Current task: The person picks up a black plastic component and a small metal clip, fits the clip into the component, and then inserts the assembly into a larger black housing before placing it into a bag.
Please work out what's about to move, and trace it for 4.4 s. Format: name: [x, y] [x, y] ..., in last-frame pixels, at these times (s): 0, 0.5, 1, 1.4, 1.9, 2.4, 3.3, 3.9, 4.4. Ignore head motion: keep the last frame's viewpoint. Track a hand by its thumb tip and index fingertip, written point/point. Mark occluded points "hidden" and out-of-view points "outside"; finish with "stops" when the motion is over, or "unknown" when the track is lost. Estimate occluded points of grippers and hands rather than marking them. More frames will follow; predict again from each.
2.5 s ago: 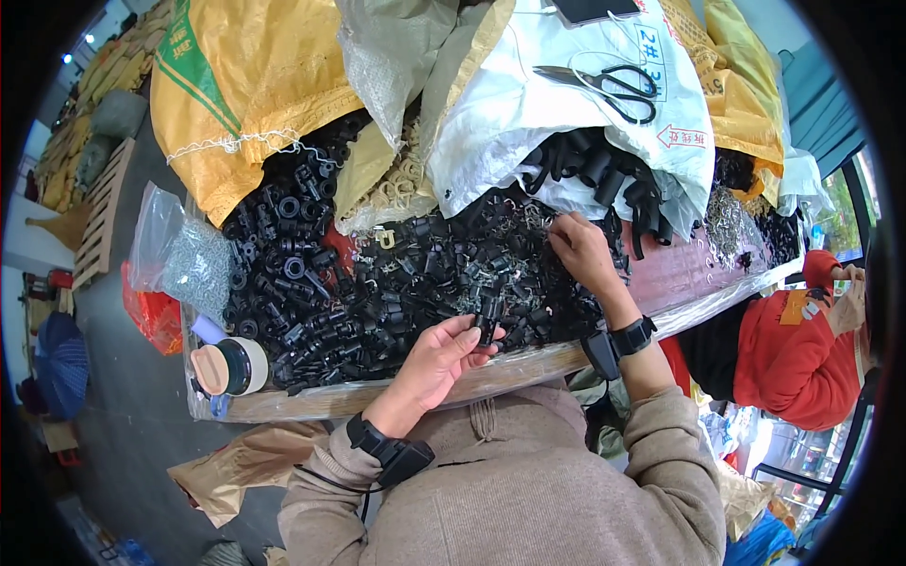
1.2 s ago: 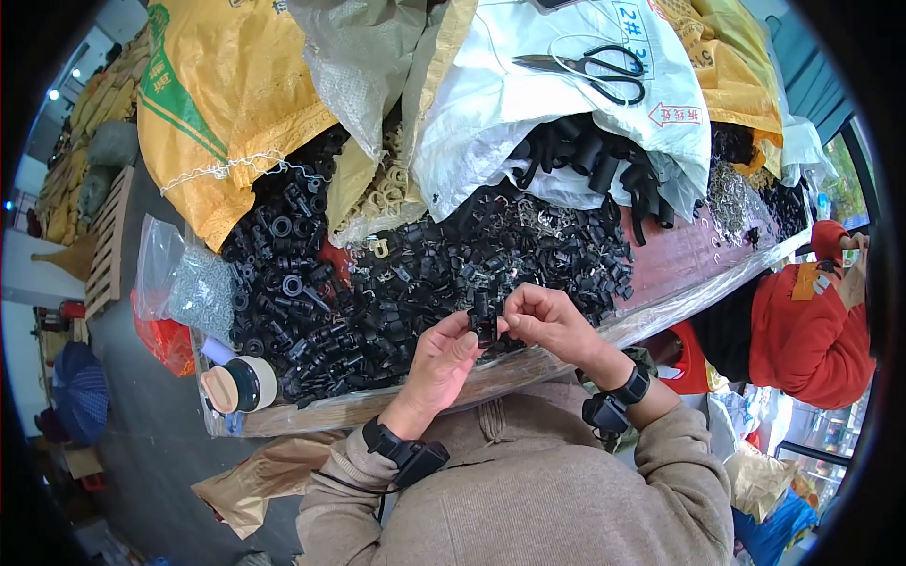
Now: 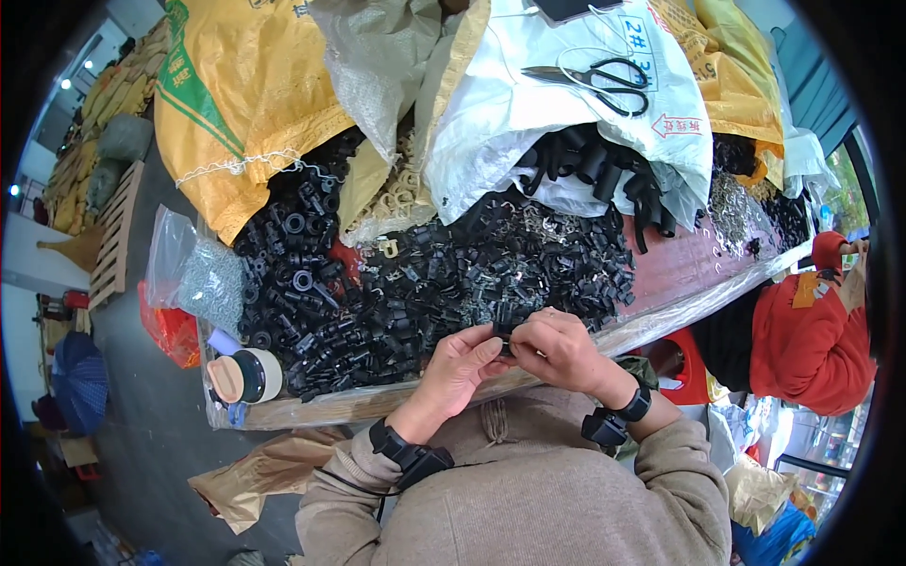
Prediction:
black plastic core component: [505, 344] [372, 273] [357, 256] [383, 308] [338, 275] [325, 293] [386, 386] [384, 458] [392, 464]
left hand: [493, 342]/[506, 329] [383, 291]/[366, 272] [358, 275]/[351, 256] [369, 323]/[392, 294] [322, 283]/[336, 272] [303, 296]/[322, 281] [376, 395]/[379, 375] [384, 470]/[385, 452] [393, 475]/[395, 459]
right hand: [517, 345]/[523, 342] [518, 346]/[530, 339] [519, 348]/[523, 341] [474, 356]/[474, 318] [479, 341]/[482, 316] [541, 314]/[547, 298] [565, 307]/[566, 302] [579, 271]/[582, 264] [583, 271]/[587, 263]

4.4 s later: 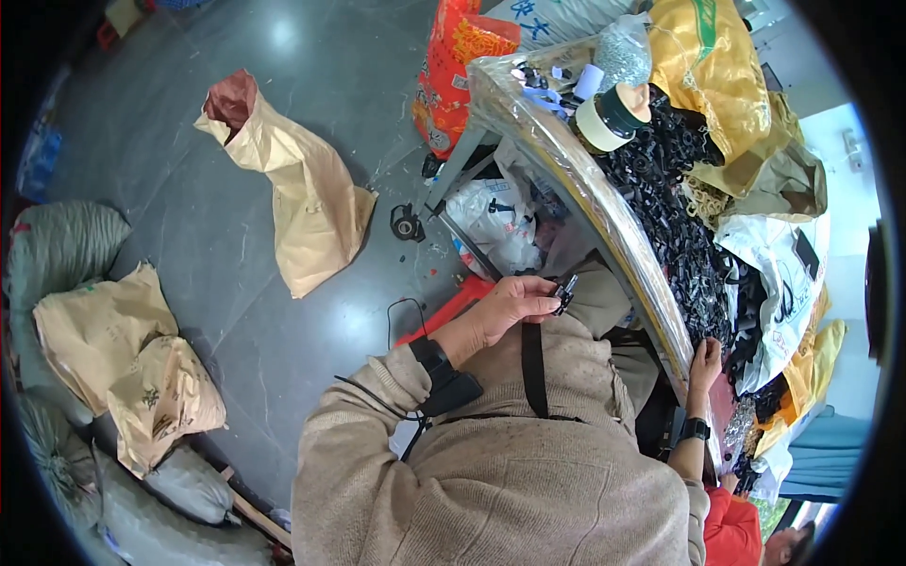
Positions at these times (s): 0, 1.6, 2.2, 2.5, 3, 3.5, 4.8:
black plastic core component: [563, 294] [532, 279] [517, 276] [518, 277] [516, 282] [609, 279] [668, 294]
left hand: [556, 302]/[562, 294] [525, 282]/[528, 279] [509, 277]/[515, 276] [511, 276]/[516, 277] [504, 279]/[512, 276] [600, 281]/[607, 273] [667, 285]/[668, 284]
right hand: [706, 341]/[708, 340] [701, 347]/[703, 344] [699, 347]/[702, 344] [700, 348]/[702, 345] [695, 345]/[698, 342] [686, 341]/[690, 340] [689, 348]/[694, 346]

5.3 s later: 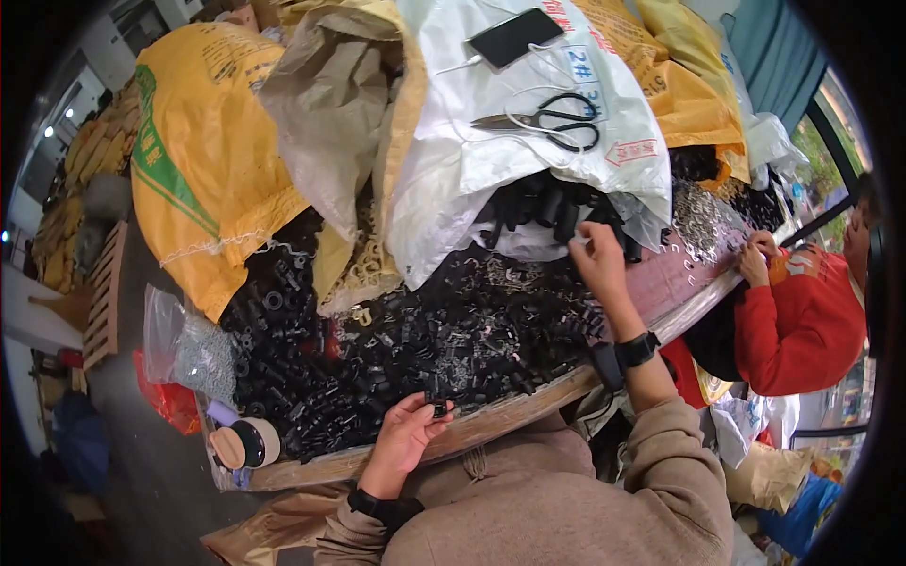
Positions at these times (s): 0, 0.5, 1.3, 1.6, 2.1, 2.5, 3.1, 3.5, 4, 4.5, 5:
black plastic core component: [437, 399] [423, 400] [412, 404] [403, 402] [433, 388] [449, 389] [471, 442] [465, 433] [405, 405] [435, 395] [475, 383]
cream plastic clip: [361, 316] [361, 316] [372, 314] [397, 329] [450, 394] [473, 396] [472, 435] [468, 427] [407, 416] [436, 404] [470, 384]
left hand: [425, 407]/[432, 392] [415, 412]/[421, 397] [404, 418]/[409, 398] [399, 416]/[407, 399] [424, 402]/[433, 385] [443, 404]/[450, 388] [454, 431]/[475, 427] [453, 421]/[472, 422] [401, 422]/[407, 405] [431, 410]/[429, 390] [463, 393]/[470, 380]
right hand: [575, 249]/[582, 239] [474, 339]/[468, 325] [384, 317]/[376, 305] [410, 331]/[405, 318] [462, 393]/[452, 380] [479, 392]/[474, 381] [485, 444]/[471, 425] [478, 435]/[466, 421] [441, 375]/[433, 367] [451, 391]/[441, 383] [479, 399]/[485, 378]

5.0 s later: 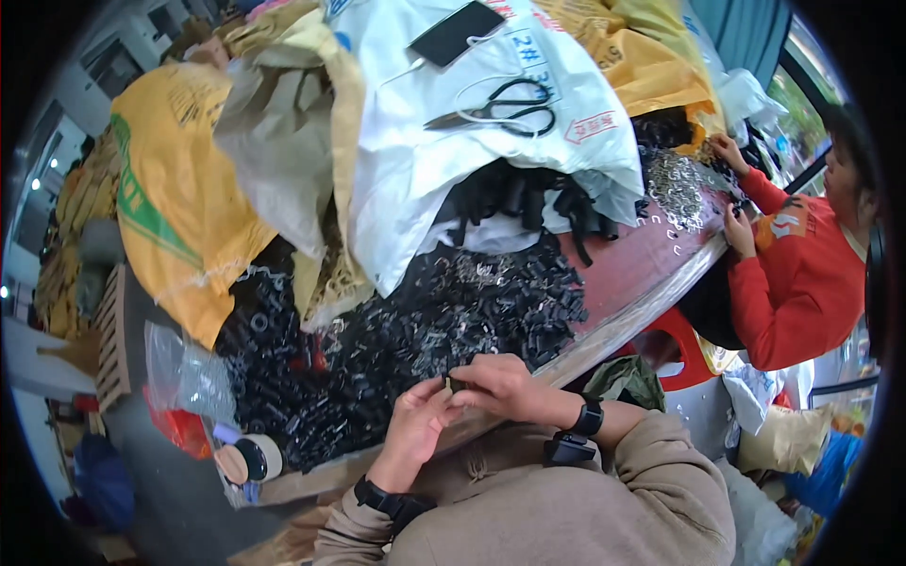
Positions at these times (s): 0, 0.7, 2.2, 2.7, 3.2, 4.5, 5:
black plastic core component: [453, 382] [461, 370] [463, 398] [466, 396] hidden hidden hidden
cream plastic clip: [447, 383] [459, 373] [462, 397] [466, 392] hidden hidden hidden
black housing with wrist strap: hidden [544, 202] [500, 389] [495, 393] [497, 406] [501, 416] hidden
left hand: [444, 393]/[449, 379] [450, 374]/[461, 369] [461, 399]/[468, 385] [467, 392]/[472, 379] [470, 389]/[472, 371] [473, 355]/[489, 342] [344, 357]/[327, 339]
right hand: [458, 397]/[460, 376] [535, 216]/[545, 194] [493, 374]/[474, 380] [491, 368]/[473, 377] [503, 422]/[460, 373] [510, 402]/[478, 397] [631, 401]/[626, 397]

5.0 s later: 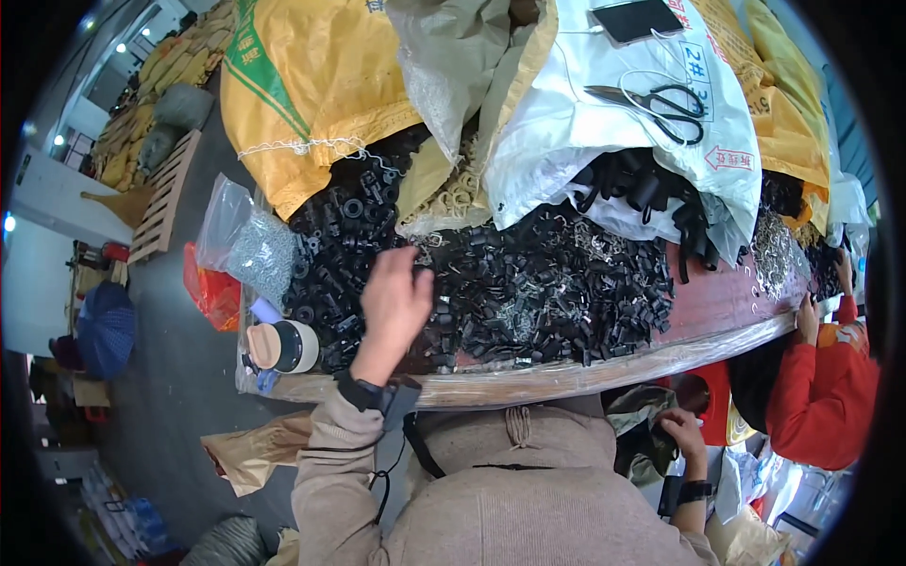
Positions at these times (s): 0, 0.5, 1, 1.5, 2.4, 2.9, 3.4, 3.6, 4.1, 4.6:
black plastic core component: hidden [395, 249] [466, 336] [523, 326] [528, 318] [546, 324] [560, 331] [560, 333] [553, 331] [543, 323]
thin metal spring: hidden hidden hidden [569, 311] [571, 324] [562, 337] hidden hidden hidden hidden
left hand: [427, 275]/[416, 251] [394, 262]/[386, 239] [465, 340]/[460, 323] [543, 336]/[541, 323] [548, 320]/[548, 319] [537, 322]/[558, 308] [541, 336]/[557, 322] [543, 342]/[555, 327] [541, 342]/[555, 327] [526, 324]/[550, 319]
right hand: [661, 427]/[656, 422] [610, 378]/[612, 372] [572, 310]/[575, 308] [570, 317]/[569, 326] [574, 322]/[579, 324] [570, 341]/[575, 343] [559, 352]/[567, 349] [557, 356]/[565, 350] [555, 351]/[564, 351] [590, 311]/[594, 307]

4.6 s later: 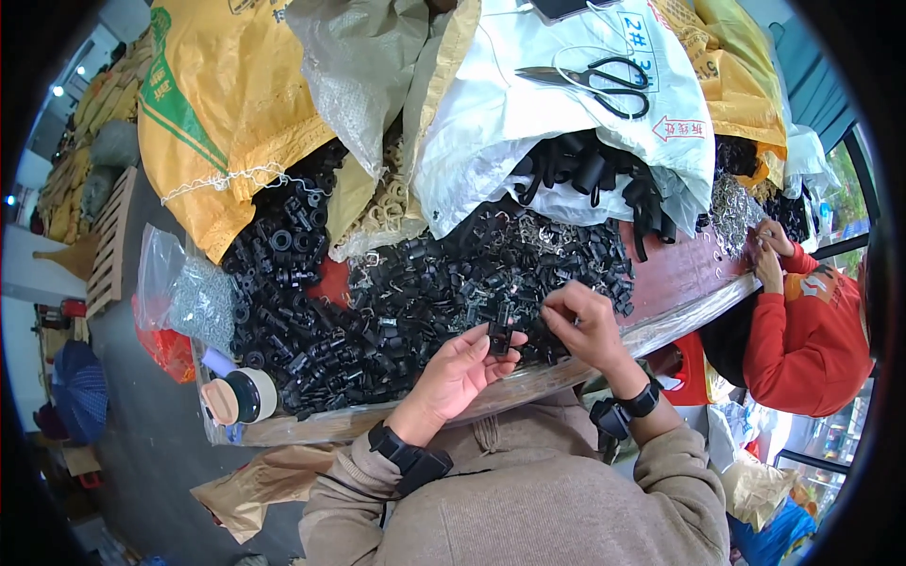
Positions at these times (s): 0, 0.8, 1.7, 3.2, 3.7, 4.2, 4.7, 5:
black plastic core component: [501, 331] [489, 322] [490, 318] [508, 331] [510, 329] [462, 325] [400, 326] [403, 332]
small metal clip: hidden [550, 241] [552, 270] hidden hidden hidden hidden hidden
left hand: [484, 336]/[508, 325] [476, 332]/[492, 314] [476, 326]/[490, 307] [498, 341]/[510, 318] [498, 337]/[504, 314] [450, 337]/[440, 296] [387, 343]/[382, 302] [390, 350]/[386, 309]
right hand: [551, 309]/[554, 305] [558, 251]/[563, 246] [561, 261]/[562, 266] [524, 345]/[524, 339] [521, 345]/[531, 336] [478, 284]/[485, 277] [416, 230]/[417, 221] [408, 223]/[419, 213]

